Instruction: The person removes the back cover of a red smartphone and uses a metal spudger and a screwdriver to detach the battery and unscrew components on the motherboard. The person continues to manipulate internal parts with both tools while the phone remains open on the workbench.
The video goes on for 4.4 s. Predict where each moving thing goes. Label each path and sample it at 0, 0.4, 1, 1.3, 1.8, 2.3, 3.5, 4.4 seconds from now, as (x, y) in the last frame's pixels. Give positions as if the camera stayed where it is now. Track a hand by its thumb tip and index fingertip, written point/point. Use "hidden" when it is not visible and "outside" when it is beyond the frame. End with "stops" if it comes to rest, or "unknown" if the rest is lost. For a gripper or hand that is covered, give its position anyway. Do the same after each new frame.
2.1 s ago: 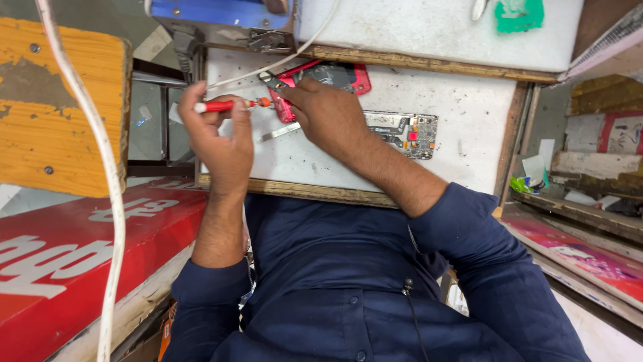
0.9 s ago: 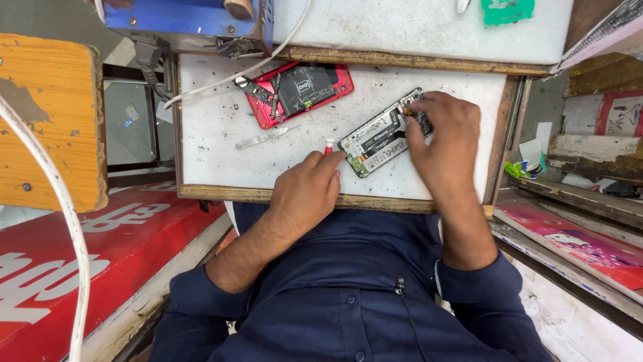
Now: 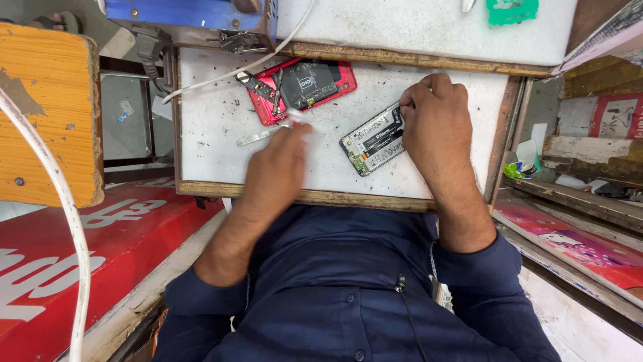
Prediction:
red screwdriver: (293, 121) (231, 92) (231, 109) stops
opened smartphone body with exposed motherboard: (386, 136) (384, 135) (384, 137) (400, 142) (402, 142) stops
left hand: (302, 147)/(307, 127) (250, 123)/(241, 99) (356, 177)/(362, 143) (376, 195)/(380, 161) (378, 193)/(374, 163) stops
right hand: (407, 110)/(407, 104) (403, 106)/(402, 101) (399, 107)/(397, 99) (429, 110)/(432, 97) (419, 136)/(423, 128) (420, 131)/(428, 130) (420, 130)/(424, 127) (447, 116)/(443, 105)

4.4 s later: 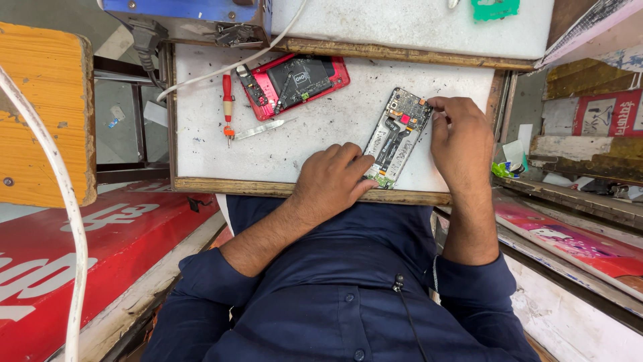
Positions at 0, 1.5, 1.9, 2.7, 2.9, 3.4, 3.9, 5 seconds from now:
red screwdriver: (228, 108) (228, 108) (228, 108) (228, 108) (228, 108) (228, 108) (228, 108) (271, 121)
opened smartphone body with exposed motherboard: (398, 138) (396, 138) (397, 139) (391, 140) (392, 140) (400, 138) (394, 136) (375, 142)
left hand: (374, 188)/(369, 160) (372, 190)/(368, 160) (371, 187)/(368, 155) (359, 172)/(364, 150) (359, 172)/(364, 150) (359, 163)/(366, 144) (368, 169)/(379, 148) (270, 135)/(269, 113)
right hand: (437, 114)/(433, 103) (414, 128)/(434, 105) (417, 129)/(435, 105) (442, 117)/(433, 109) (437, 117)/(431, 108) (450, 117)/(444, 94) (422, 105)/(418, 85) (444, 118)/(438, 106)

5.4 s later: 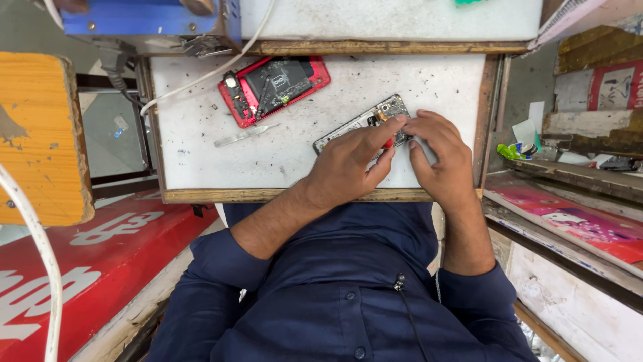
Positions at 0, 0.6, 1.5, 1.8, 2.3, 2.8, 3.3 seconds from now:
red screwdriver: (387, 145) (384, 125) hidden hidden hidden hidden (328, 111)
opened smartphone body with exposed motherboard: (362, 127) (360, 125) (362, 117) (362, 111) (364, 109) (382, 102) (364, 135)
left hand: (390, 151)/(392, 115) (393, 154)/(421, 141) (407, 149)/(432, 138) (404, 141)/(430, 128) (404, 142)/(431, 126) (411, 145)/(427, 125) (344, 118)/(319, 65)
right hand: (416, 143)/(410, 129) (414, 143)/(405, 135) (416, 141)/(408, 132) (410, 147)/(409, 134) (405, 146)/(408, 132) (415, 141)/(414, 128) (401, 149)/(404, 128)

